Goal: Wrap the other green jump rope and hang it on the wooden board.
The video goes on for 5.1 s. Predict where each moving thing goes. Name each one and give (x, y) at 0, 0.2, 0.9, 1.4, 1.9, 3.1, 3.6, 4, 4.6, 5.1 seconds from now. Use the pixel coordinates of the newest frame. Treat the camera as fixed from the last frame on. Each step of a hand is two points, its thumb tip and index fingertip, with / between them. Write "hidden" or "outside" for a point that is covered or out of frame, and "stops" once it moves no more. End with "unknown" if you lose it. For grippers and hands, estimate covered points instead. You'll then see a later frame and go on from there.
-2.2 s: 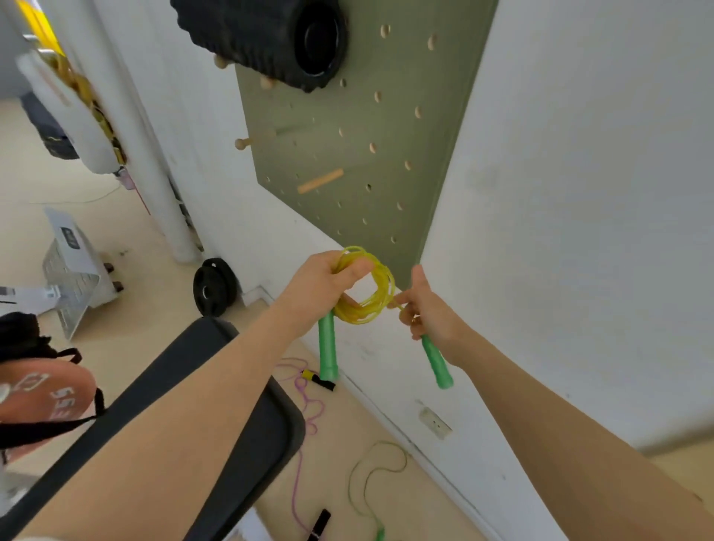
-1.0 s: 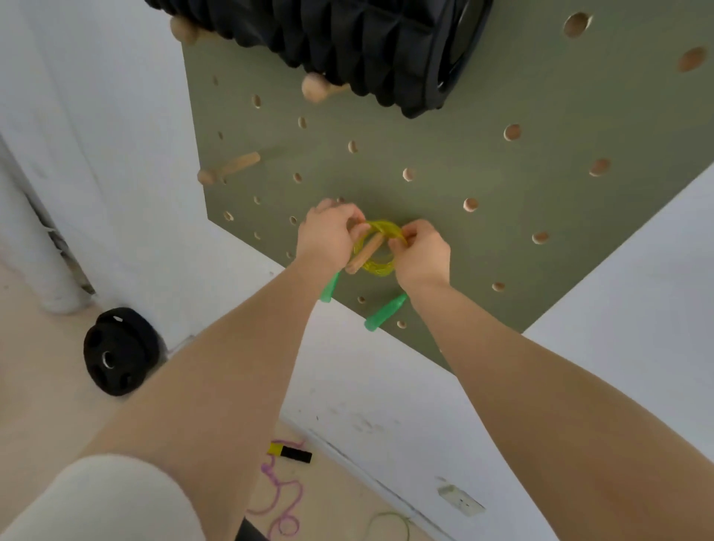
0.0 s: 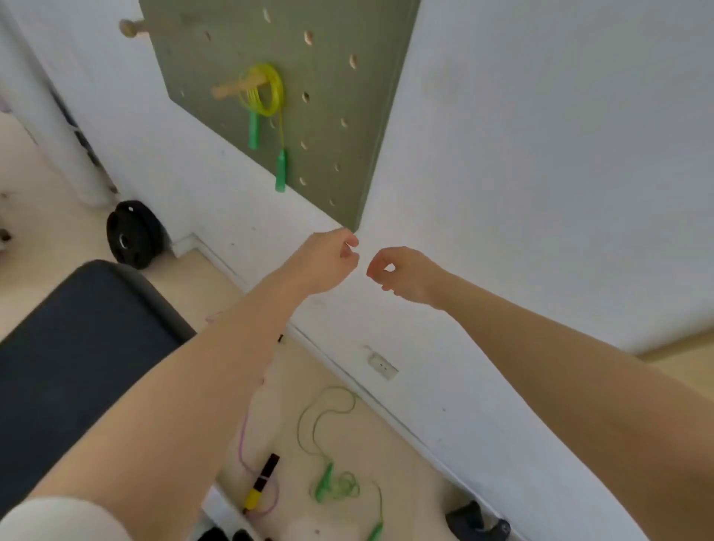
green jump rope with green handles: (329, 474) (329, 474) (329, 474) (329, 474) (361, 496) outside outside outside outside outside
left hand: (354, 252)/(355, 243) (381, 340)/(381, 333) (339, 485)/(340, 480) (350, 492)/(353, 492) (354, 501)/(359, 499) outside outside outside outside outside
right hand: (372, 270)/(366, 274) (401, 341)/(395, 347) (382, 497)/(383, 493) (386, 501)/(386, 500) (379, 509)/(382, 514) (582, 505)/(564, 535) outside outside outside outside

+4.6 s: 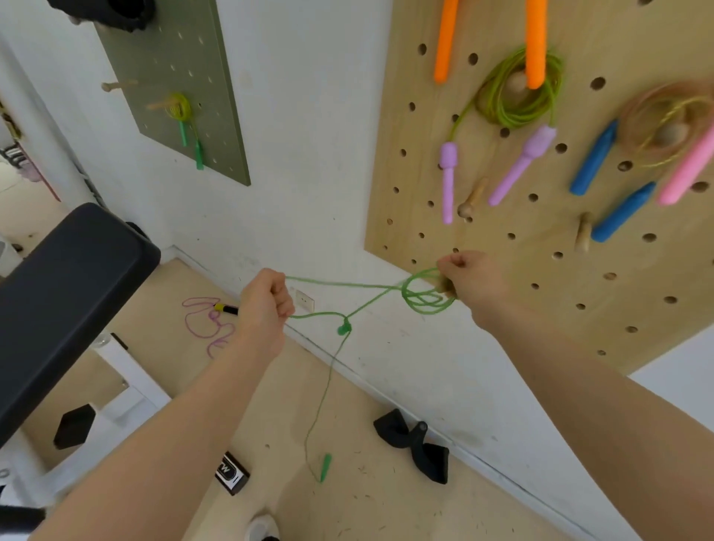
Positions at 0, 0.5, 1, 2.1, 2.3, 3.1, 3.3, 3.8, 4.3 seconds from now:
green jump rope with green handles: (407, 292) (418, 283) (418, 334) (392, 322) (399, 320) (358, 326) (337, 368) (347, 318) (296, 342)
left hand: (284, 282)/(267, 291) (263, 329)/(273, 346) (400, 272)/(417, 285) (371, 310)/(382, 313) (401, 328)/(415, 360) (353, 324)/(359, 362) (317, 254)/(333, 261) (327, 354)/(328, 377) (302, 308)/(310, 324)
right hand: (440, 264)/(437, 266) (464, 245)/(454, 226) (419, 274)/(396, 238) (402, 272)/(403, 292) (407, 239)/(391, 232) (402, 227)/(369, 230) (323, 315)/(302, 351) (397, 235)/(379, 222) (291, 294)/(275, 290)

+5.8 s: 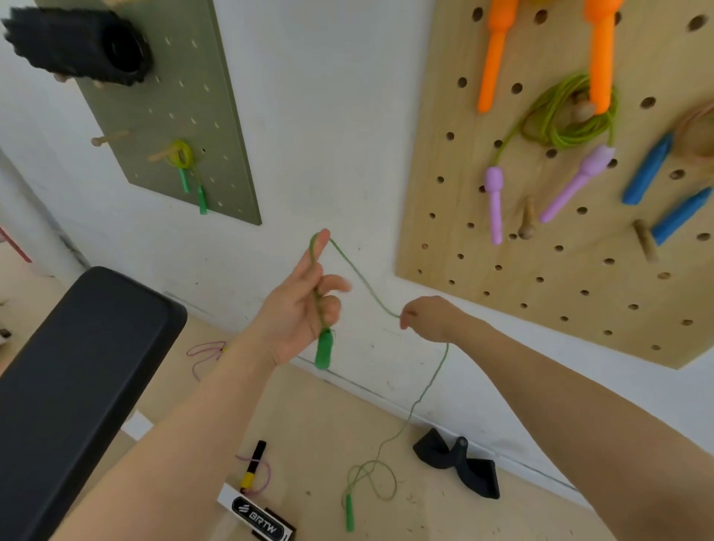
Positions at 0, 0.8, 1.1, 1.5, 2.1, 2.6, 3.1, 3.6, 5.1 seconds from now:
green jump rope with green handles: (368, 284) (325, 271) (314, 310) (340, 315) (324, 316) (295, 312) (337, 299) (329, 333) (316, 348)
left hand: (323, 263)/(331, 232) (292, 234)/(308, 209) (327, 274)/(330, 243) (322, 272)/(367, 285) (333, 297)/(360, 305) (298, 270)/(301, 253) (328, 254)/(374, 260) (339, 304)/(360, 335) (335, 325)/(339, 346)
right hand: (406, 313)/(405, 326) (376, 301)/(375, 328) (322, 341)/(332, 352) (354, 266)/(349, 282) (331, 269)/(340, 277) (323, 365)/(313, 359) (348, 293)/(344, 318) (336, 314)/(342, 324) (323, 342)/(319, 356)

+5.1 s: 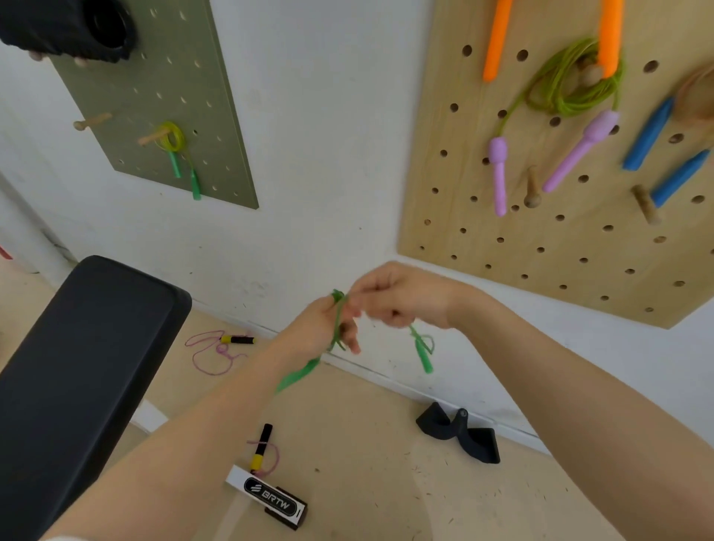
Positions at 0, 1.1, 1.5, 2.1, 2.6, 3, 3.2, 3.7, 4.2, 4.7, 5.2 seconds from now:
green jump rope with green handles: (339, 318) (371, 313) (314, 280) (347, 298) (324, 300) (343, 302) (340, 289) (325, 289) (320, 303) (306, 269) (255, 190)
left hand: (353, 297)/(358, 317) (387, 263)/(385, 298) (333, 250)/(340, 275) (335, 246)/(341, 273) (312, 254)/(308, 286) (344, 254)/(332, 288) (359, 255)/(347, 291) (312, 266)/(334, 277) (315, 273)/(324, 290) (301, 252)/(311, 263) (248, 177)/(258, 178)
right hand: (350, 310)/(346, 323) (368, 277)/(371, 292) (359, 311)/(353, 320) (360, 275)/(368, 303) (341, 302)/(340, 285) (344, 286)/(347, 295) (345, 277)/(348, 298) (338, 277)/(344, 284) (355, 235)/(356, 234) (327, 184)/(328, 203) (247, 171)/(244, 179)

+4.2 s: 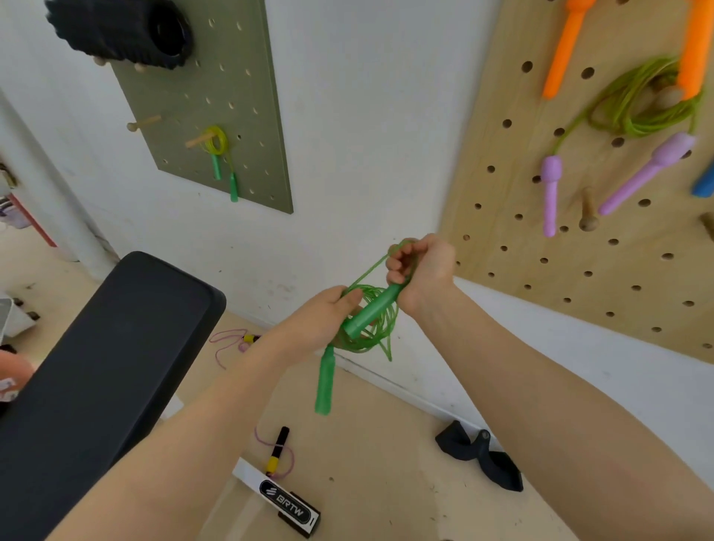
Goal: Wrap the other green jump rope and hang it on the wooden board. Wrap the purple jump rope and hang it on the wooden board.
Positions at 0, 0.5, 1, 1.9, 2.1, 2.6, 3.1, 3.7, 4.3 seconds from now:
green jump rope with green handles: (366, 319) (350, 287) (300, 209) (131, 163) (134, 164) (145, 148) (144, 127) (155, 126) (157, 130)
left hand: (361, 287)/(367, 304) (343, 263)/(352, 275) (292, 184)/(301, 185) (123, 144)/(120, 150) (119, 144)/(118, 153) (132, 139)/(132, 138) (133, 124)/(134, 118) (147, 120)/(147, 115) (173, 174)/(168, 174)
right hand: (405, 251)/(407, 251) (375, 196)/(377, 216) (292, 179)/(288, 186) (131, 157)/(132, 170) (142, 160)/(146, 182) (143, 134)/(144, 134) (148, 118)/(151, 115) (152, 125)/(162, 117) (185, 164)/(183, 166)

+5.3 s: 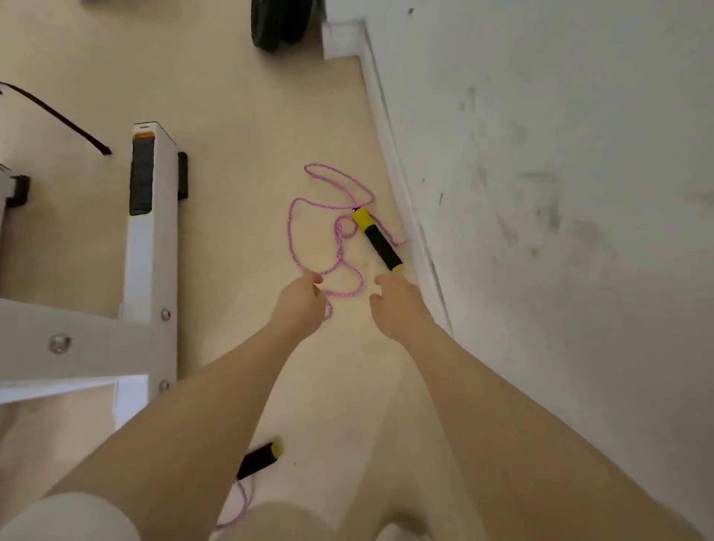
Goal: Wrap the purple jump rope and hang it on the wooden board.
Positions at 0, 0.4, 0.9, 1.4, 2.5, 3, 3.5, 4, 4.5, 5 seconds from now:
purple jump rope with black and yellow handles: (338, 234) (337, 242) (337, 277) (331, 387) hidden hidden hidden hidden hidden hidden
left hand: (312, 292)/(318, 277) (321, 287)/(315, 262) (342, 275)/(366, 293) (477, 314)/(458, 402) unknown
right hand: (380, 293)/(378, 281) (373, 268)/(375, 242) (357, 359)/(366, 343) (480, 393)/(436, 240) unknown

